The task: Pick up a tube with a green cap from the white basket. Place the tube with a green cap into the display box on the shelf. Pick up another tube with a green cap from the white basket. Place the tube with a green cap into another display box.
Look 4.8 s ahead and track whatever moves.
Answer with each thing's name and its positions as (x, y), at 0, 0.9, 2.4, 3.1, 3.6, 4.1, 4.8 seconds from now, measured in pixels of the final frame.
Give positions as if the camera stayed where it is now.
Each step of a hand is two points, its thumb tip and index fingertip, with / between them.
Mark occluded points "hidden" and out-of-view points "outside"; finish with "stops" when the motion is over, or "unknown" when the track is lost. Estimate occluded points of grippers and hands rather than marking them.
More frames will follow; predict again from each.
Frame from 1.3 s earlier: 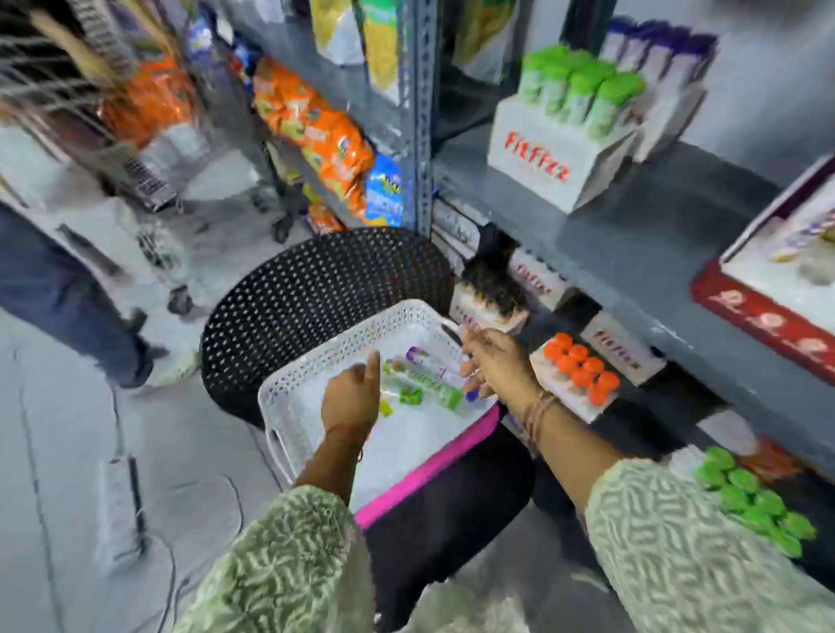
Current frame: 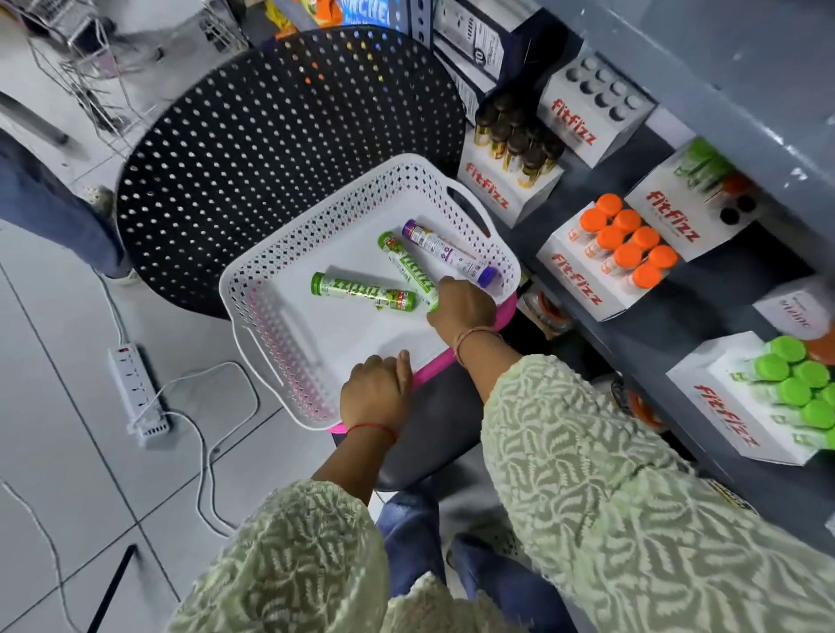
green-capped tube: (410, 269) outside outside outside stops
green-capped tube: (364, 291) (364, 291) (364, 291) (364, 291) (359, 291) (473, 249) hidden
left hand: (402, 350)/(394, 375) outside outside (490, 279)/(460, 276) (381, 369)/(355, 344) (383, 362)/(358, 339) outside

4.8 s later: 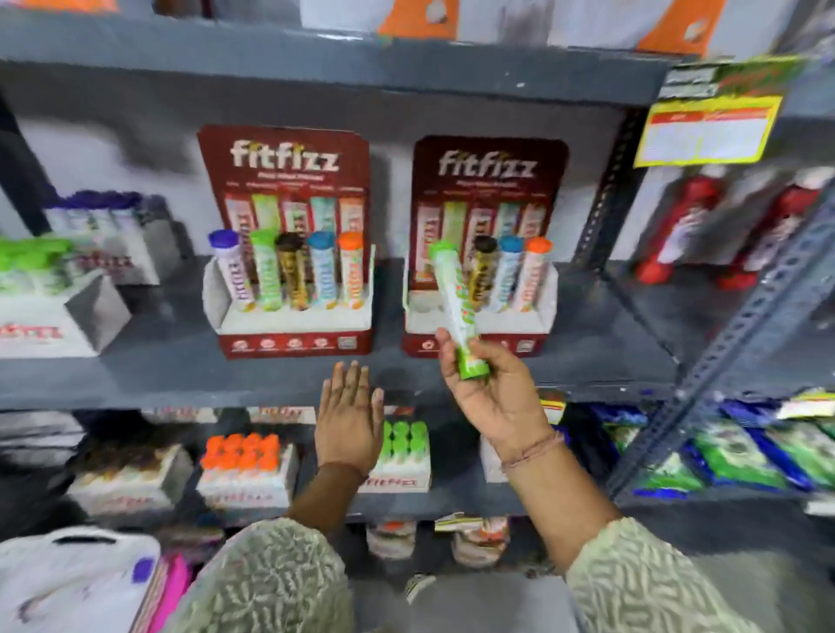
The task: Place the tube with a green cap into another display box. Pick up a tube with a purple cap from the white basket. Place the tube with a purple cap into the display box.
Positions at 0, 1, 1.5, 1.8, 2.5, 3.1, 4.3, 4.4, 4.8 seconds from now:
green-capped tube: (458, 309) (469, 245) (458, 262) (457, 269) (453, 275) stops
purple-capped tube: (91, 586) (91, 586) (91, 586) (91, 586) (91, 586) (76, 588) (432, 281) (432, 281) (433, 263)
left hand: (377, 393)/(363, 367) (389, 384)/(374, 358) (388, 383)/(373, 358) (380, 382)/(370, 356) (191, 500)/(171, 485) outside (376, 376)/(362, 353) stops
right hand: (455, 353)/(446, 334) (446, 209)/(460, 204) (472, 238)/(455, 223) (477, 246)/(459, 240) (257, 416)/(254, 405) (127, 565)/(114, 560) (436, 249)/(424, 247) (437, 248)/(431, 244) (433, 240)/(422, 224)

